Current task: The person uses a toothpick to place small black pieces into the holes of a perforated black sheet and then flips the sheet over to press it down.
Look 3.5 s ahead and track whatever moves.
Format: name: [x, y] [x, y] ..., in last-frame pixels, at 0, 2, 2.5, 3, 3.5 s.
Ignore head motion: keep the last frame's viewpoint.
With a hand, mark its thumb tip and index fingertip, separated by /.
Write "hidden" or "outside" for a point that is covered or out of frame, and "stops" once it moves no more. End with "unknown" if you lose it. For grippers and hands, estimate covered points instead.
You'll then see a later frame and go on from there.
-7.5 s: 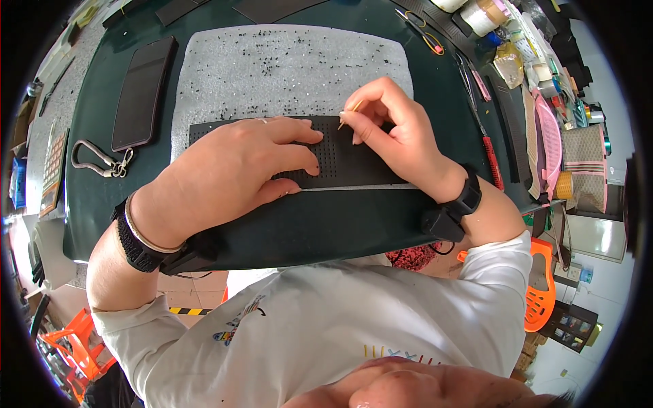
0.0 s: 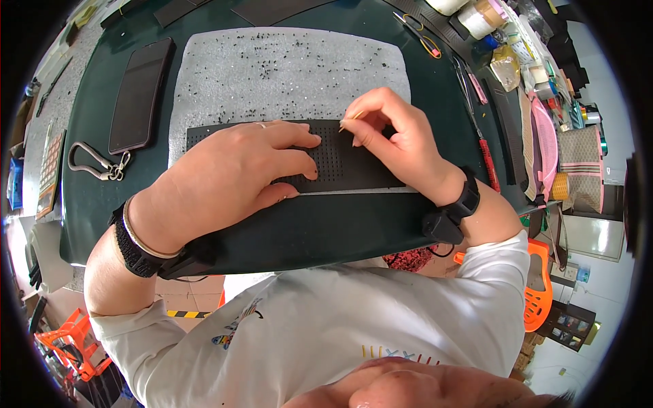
wooden toothpick: [351, 120] [354, 141] [389, 139] [358, 144] [354, 146]
right hand: [346, 128]/[350, 119] [351, 147]/[357, 138] [395, 135]/[394, 135] [362, 142]/[360, 133] [356, 148]/[353, 141]

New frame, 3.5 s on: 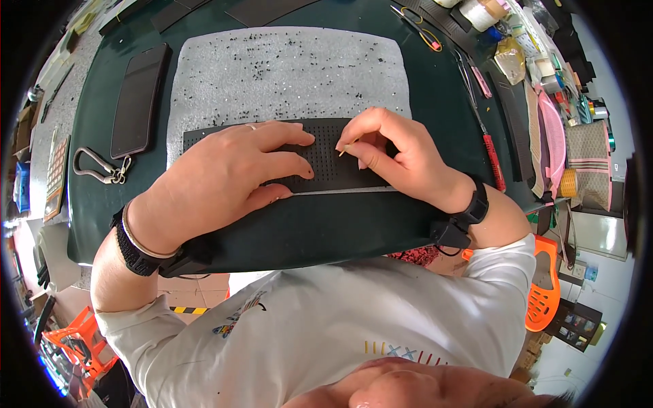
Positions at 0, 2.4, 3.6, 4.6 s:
wooden toothpick: [350, 145] [352, 160] [353, 172] [357, 172]
left hand: [278, 191]/[301, 172] [281, 188]/[310, 171] [282, 193]/[321, 180] [284, 193]/[322, 180]
right hand: [352, 147]/[348, 140] [353, 164]/[355, 157] [352, 174]/[355, 165] [357, 171]/[360, 164]

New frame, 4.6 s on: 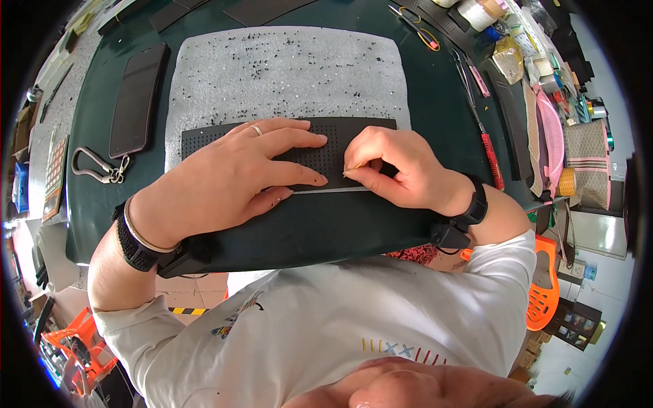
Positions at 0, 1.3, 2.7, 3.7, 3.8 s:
wooden toothpick: [351, 171] [351, 145] [352, 119] [354, 113] [355, 113]
right hand: [351, 171]/[354, 164] [351, 149]/[354, 142] [350, 124]/[354, 117] [351, 118]/[357, 111] [351, 118]/[357, 111]

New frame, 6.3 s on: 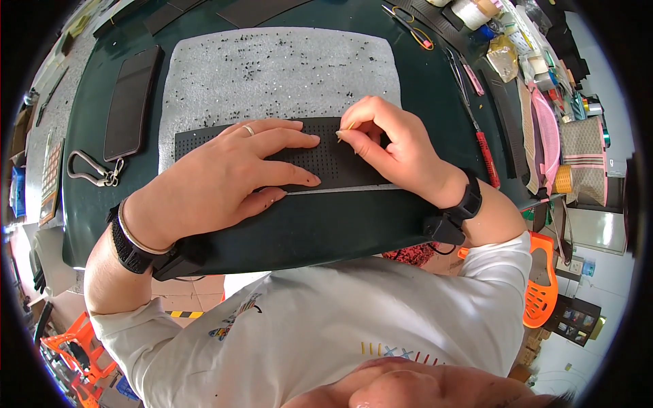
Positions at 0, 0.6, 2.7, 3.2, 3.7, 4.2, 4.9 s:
wooden toothpick: [347, 132] [349, 138] [348, 160] [352, 171] [348, 172] [401, 88] hidden
right hand: [346, 133]/[352, 127] [347, 140]/[354, 133] [347, 165]/[352, 156] [350, 174]/[354, 165] [349, 175]/[352, 168] [415, 76]/[416, 79] [422, 104]/[417, 99]

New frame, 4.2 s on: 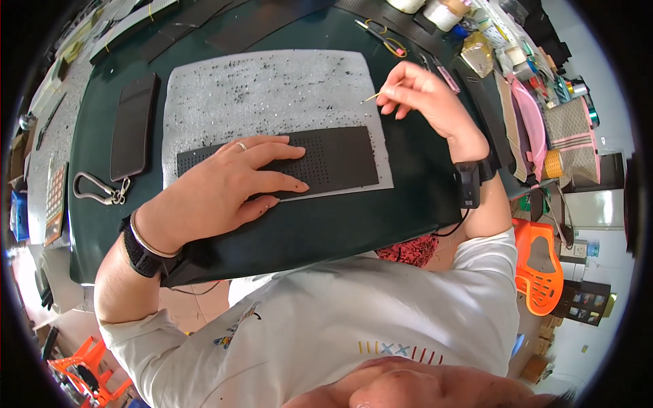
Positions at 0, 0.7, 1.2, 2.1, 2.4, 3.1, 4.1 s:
wooden toothpick: [375, 96] hidden hidden hidden [377, 103] [368, 102] [389, 90]
left hand: [268, 201]/[301, 186] [289, 197]/[313, 185] [315, 169]/[336, 155] [305, 189]/[327, 171] [271, 197]/[300, 181] unknown
right hand: [387, 83]/[389, 86] [398, 109]/[392, 105] [404, 90]/[398, 85] [412, 97]/[404, 88] [392, 107]/[385, 101] [382, 109]/[379, 102] [396, 98]/[398, 96]

